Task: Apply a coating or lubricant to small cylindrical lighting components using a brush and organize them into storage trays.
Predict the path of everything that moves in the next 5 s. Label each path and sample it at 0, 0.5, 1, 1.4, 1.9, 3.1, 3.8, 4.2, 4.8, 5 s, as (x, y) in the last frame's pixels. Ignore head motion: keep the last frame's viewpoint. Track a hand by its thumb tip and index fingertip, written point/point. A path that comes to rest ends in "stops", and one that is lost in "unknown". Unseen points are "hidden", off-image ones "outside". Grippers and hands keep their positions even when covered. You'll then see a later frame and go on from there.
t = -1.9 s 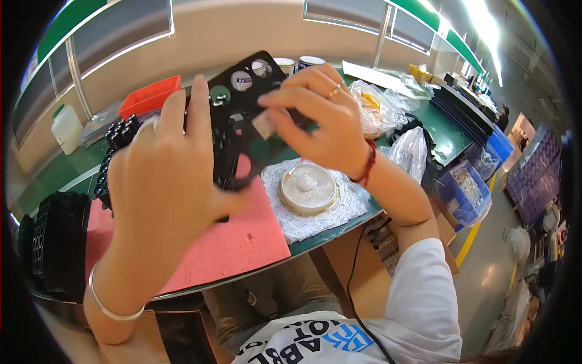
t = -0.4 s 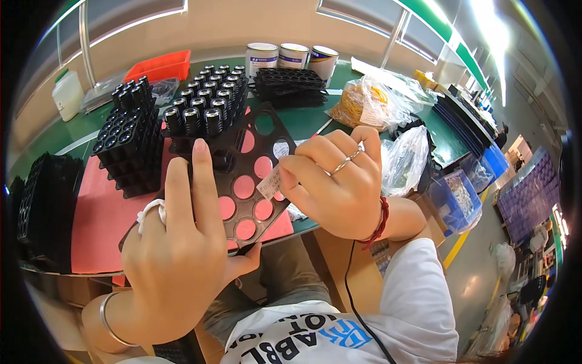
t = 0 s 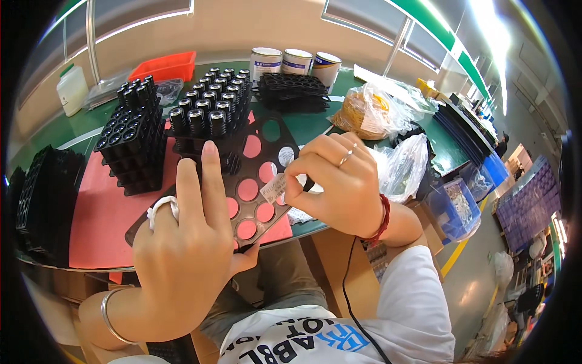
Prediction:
empty black perforated tray: (233, 189) (239, 206) (236, 209) (238, 217) (260, 234) (268, 262) (273, 260) (277, 258) (365, 184) (338, 156)
small paper label: (274, 188) (282, 212) (295, 229) (332, 227) (325, 234) (368, 168) (363, 184) hidden hidden hidden
left hand: (225, 246)/(208, 149) (233, 261)/(220, 171) (230, 260)/(220, 175) (232, 268)/(210, 181) (252, 272)/(235, 198) (264, 305)/(245, 229) (272, 304)/(255, 230) (277, 302)/(256, 225) (341, 258)/(335, 181) (321, 198)/(320, 163)
right hand: (304, 172)/(305, 172) (309, 206)/(311, 199) (316, 215)/(316, 210) (348, 212)/(342, 206) (346, 225)/(346, 216) (373, 167)/(379, 167) (358, 188)/(365, 175) (352, 189)/(364, 187) (331, 239)/(311, 220) (358, 191)/(344, 191)

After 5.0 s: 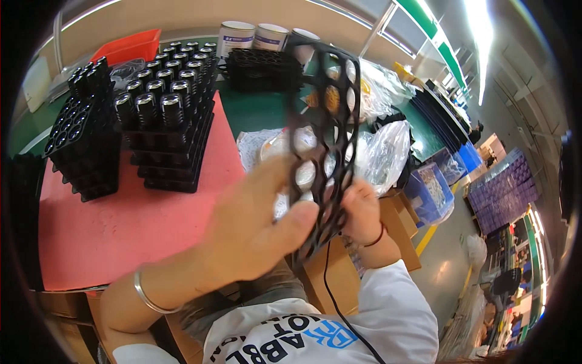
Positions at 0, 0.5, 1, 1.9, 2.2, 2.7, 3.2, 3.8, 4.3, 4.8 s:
empty black perforated tray: (324, 150) (269, 56) (263, 59) stops
stack of black trays full of cylinders: (169, 123) (169, 123) (169, 123) (175, 114) (175, 104) (170, 101) stops
thin red and white brush: (289, 124) (289, 124) (289, 124) (289, 124) (289, 124) (289, 124) (287, 127) (301, 120) (299, 112) (330, 99)
black cylindrical component: (125, 109) (125, 109) (125, 109) (125, 109) (125, 109) (125, 109) (125, 109) (125, 109) (131, 91) (118, 95)
left hand: (310, 210)/(304, 161) (240, 202)/(235, 203) (266, 248)/(251, 244) (266, 250)/(254, 248) (266, 251)/(252, 249) (262, 247)/(247, 246) (256, 248)/(238, 250) (150, 129)/(142, 112) (132, 92)/(116, 92) (129, 100)/(116, 89)
right hand: (345, 189)/(329, 189) (293, 53)/(290, 61) (230, 169)/(228, 134) (205, 175)/(204, 149) (206, 160)/(222, 145) (310, 84)/(309, 85) (301, 105)/(302, 108) (305, 101)/(306, 102) (317, 87)/(314, 85) (345, 103)/(347, 94)

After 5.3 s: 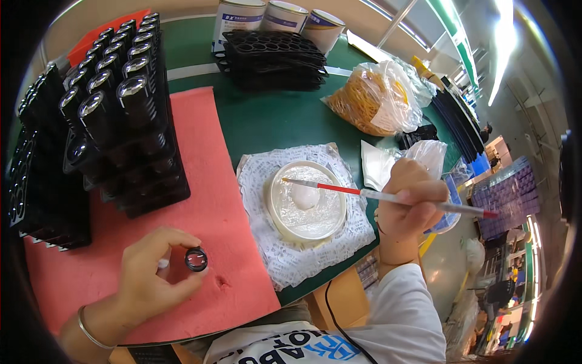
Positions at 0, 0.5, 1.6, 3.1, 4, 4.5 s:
thin red and white brush: (377, 196) (355, 153) (273, 216) (270, 219) (316, 161) (322, 157)
black cylindrical component: (195, 260) (184, 247) (194, 229) (189, 229) (50, 253) hidden
left hand: (196, 269)/(188, 246) (190, 262)/(184, 239) (190, 255)/(188, 238) (181, 250)/(182, 230) (65, 267)/(24, 236) unknown
right hand: (427, 210)/(409, 194) (428, 120)/(411, 128) (383, 184)/(369, 180) (370, 203)/(361, 195) (387, 152)/(376, 145) (379, 141)/(369, 136)

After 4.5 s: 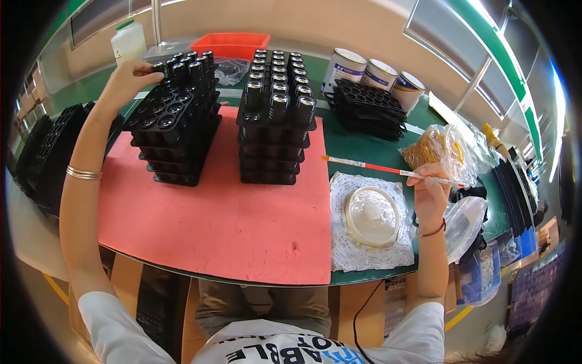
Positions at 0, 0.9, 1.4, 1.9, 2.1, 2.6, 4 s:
thin red and white brush: (391, 170) (422, 175) (428, 208) (419, 207) (417, 202) (387, 203) (379, 206)
black cylindrical component: (254, 95) (231, 89) (271, 231) (274, 235) (277, 236) (293, 215) (297, 207)
left hand: (160, 74)/(151, 76) (243, 98)/(226, 82) (275, 227)/(290, 211) (275, 235)/(289, 214) (278, 233)/(290, 213) (292, 218)/(289, 207) (292, 213)/(286, 203)
right hand: (429, 179)/(423, 174) (470, 174)/(452, 175) (460, 215)/(439, 210) (455, 211)/(433, 212) (462, 188)/(441, 199) (455, 187)/(441, 192) (437, 205)/(427, 199)

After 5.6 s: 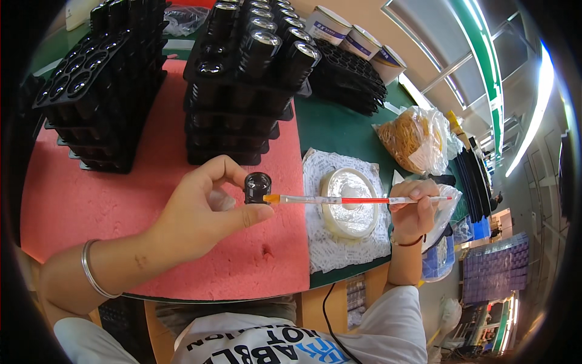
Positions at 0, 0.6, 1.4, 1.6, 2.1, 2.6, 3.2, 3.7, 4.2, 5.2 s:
thin red and white brush: (359, 200) (359, 191) (368, 181) (371, 174) (375, 170) (375, 168) (387, 167) (420, 199) (417, 200) (376, 192)
black cylindrical component: (257, 189) (256, 187) (262, 192) (266, 199) outside (126, 17) hidden hidden hidden hidden
black cylindrical component: (222, 21) (222, 21) (222, 21) (222, 21) (222, 21) (222, 21) (222, 13) (282, 164) (271, 229) (277, 195)
left hand: (265, 212)/(249, 191) (265, 212)/(248, 191) (259, 210)/(265, 188) (264, 218)/(266, 196) (117, 28)/(102, 2) (125, 28)/(109, 22) (214, 19)/(186, 2) (251, 156)/(277, 125) (257, 240)/(278, 217) (283, 215)/(274, 198)
right hand: (430, 201)/(412, 195) (425, 192)/(408, 189) (423, 183)/(410, 183) (424, 175)/(413, 175) (424, 172)/(413, 173) (415, 168)/(406, 170) (432, 166)/(414, 167) (465, 198)/(438, 199) (461, 207)/(433, 205) (453, 187)/(430, 191)

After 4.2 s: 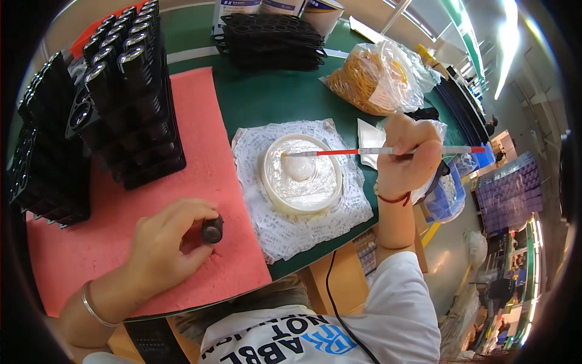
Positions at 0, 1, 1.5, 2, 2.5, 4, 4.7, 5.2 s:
thin red and white brush: (373, 151) (320, 154) (313, 154) (323, 144) (313, 154) (309, 152) (316, 136) (329, 123)
black cylindrical component: (212, 229) (200, 195) (197, 191) (194, 189) (195, 190) (197, 188) (197, 191) (56, 184)
left hand: (205, 243)/(209, 216) (205, 215)/(199, 199) (202, 210)/(197, 197) (198, 208)/(194, 196) (203, 213)/(191, 201) (200, 207)/(197, 191) (194, 209)/(199, 183) (71, 224)/(32, 175)
right hand: (436, 147)/(401, 151) (420, 121)/(388, 135) (408, 127)/(374, 137) (410, 117)/(383, 128) (404, 128)/(374, 137) (381, 140)/(366, 136) (382, 127)/(372, 125) (392, 110)/(382, 111)

